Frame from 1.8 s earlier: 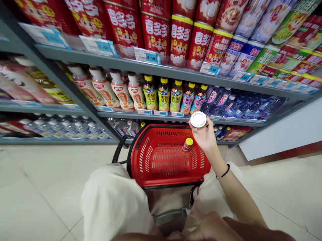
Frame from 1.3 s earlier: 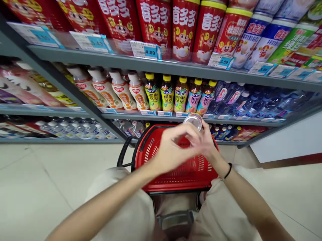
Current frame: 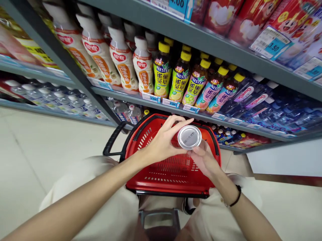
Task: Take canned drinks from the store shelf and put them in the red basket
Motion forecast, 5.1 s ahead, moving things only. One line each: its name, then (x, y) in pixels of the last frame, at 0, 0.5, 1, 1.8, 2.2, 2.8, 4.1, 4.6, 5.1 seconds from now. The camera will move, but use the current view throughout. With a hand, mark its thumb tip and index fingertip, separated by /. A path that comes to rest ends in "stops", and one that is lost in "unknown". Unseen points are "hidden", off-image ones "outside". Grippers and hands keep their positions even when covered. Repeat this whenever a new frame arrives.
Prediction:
small red can with yellow lid: (189, 138) (191, 138) (191, 139) (191, 139) (190, 139) (190, 139) (182, 125) (192, 138) (196, 140)
left hand: (189, 148)/(195, 120) (190, 150)/(194, 127) (191, 151)/(196, 128) (189, 152)/(195, 128) (189, 152)/(194, 128) (189, 151)/(195, 128) (178, 117)/(188, 125) (190, 147)/(189, 132) (166, 160)/(164, 156)
right hand: (192, 148)/(193, 136) (190, 151)/(189, 139) (191, 152)/(188, 140) (191, 152)/(187, 139) (190, 152)/(188, 140) (190, 152)/(186, 139) (215, 137)/(205, 124) (191, 144)/(193, 132) (197, 141)/(198, 133)

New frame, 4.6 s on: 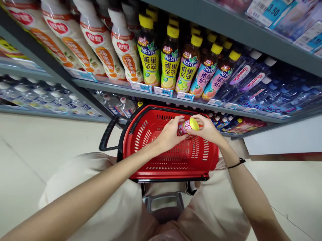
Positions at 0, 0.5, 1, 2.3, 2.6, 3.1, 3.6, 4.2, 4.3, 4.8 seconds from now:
small red can with yellow lid: (188, 127) (193, 128) (192, 129) (198, 127) stops
small red can with yellow lid: hidden hidden hidden outside outside outside outside (185, 121) (185, 123) (177, 113)
left hand: (186, 135)/(185, 121) (164, 149)/(162, 146) (163, 151)/(161, 146) unknown
right hand: (187, 132)/(189, 120) (195, 129)/(194, 122) (195, 130)/(194, 121) (247, 115)/(249, 115) outside unknown

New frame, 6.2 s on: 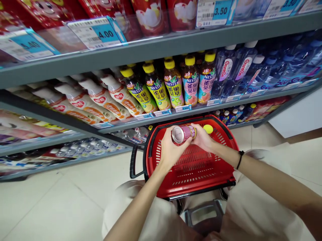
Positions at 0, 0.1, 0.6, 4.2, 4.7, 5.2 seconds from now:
small red can with yellow lid: (183, 134) (182, 132) (179, 130) (198, 141) stops
small red can with yellow lid: hidden hidden hidden outside hidden (257, 99)
left hand: (190, 138)/(178, 128) (187, 134)/(177, 127) (174, 125)/(179, 130) unknown
right hand: (190, 124)/(185, 128) (190, 123)/(184, 128) (193, 122)/(190, 130) outside unknown

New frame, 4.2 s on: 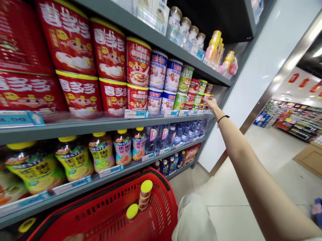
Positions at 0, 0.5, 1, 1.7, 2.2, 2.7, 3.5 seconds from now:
small red can with yellow lid: (207, 99) (220, 93) (167, 157) (113, 206) (113, 211) (107, 205) (98, 211)
right hand: (205, 98)/(207, 97) (219, 94)/(215, 95) (170, 154)/(163, 150) (123, 193)/(112, 201) (119, 192)/(117, 210) (124, 195)/(114, 201) (127, 193)/(117, 194)

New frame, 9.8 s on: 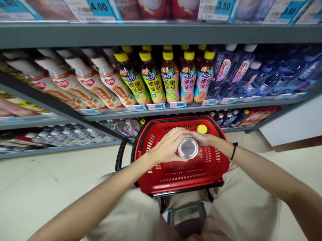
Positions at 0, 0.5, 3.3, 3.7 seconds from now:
small red can with yellow lid: (188, 148) (187, 147) (181, 143) (181, 143)
left hand: (192, 162)/(194, 137) (191, 156)/(193, 135) (153, 131)/(150, 133) (162, 133)/(155, 133)

